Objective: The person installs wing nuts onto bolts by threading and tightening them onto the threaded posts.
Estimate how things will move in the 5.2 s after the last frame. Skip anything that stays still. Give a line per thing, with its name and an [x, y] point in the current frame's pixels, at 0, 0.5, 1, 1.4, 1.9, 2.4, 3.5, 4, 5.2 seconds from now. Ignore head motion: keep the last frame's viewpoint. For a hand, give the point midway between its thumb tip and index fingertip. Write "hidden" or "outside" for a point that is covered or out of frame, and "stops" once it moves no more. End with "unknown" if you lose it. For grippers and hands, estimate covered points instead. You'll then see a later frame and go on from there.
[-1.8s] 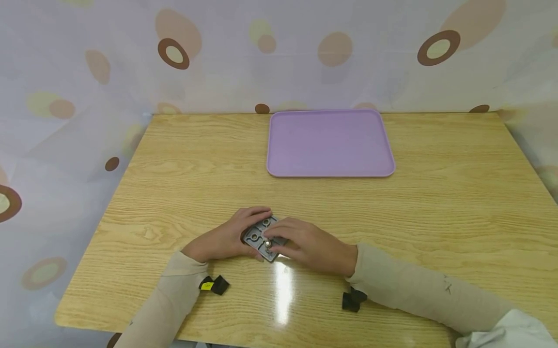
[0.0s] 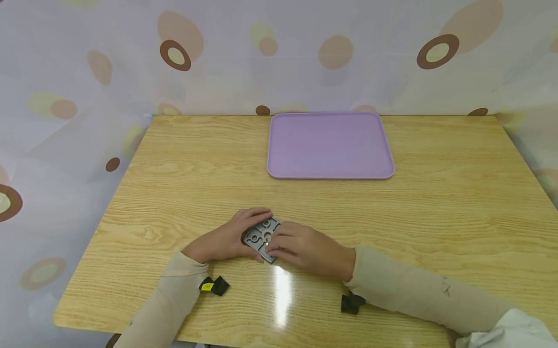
right hand: [277, 250] [275, 250] [273, 248] [277, 243] [281, 243] [276, 242] [282, 238] [283, 245] [280, 242]

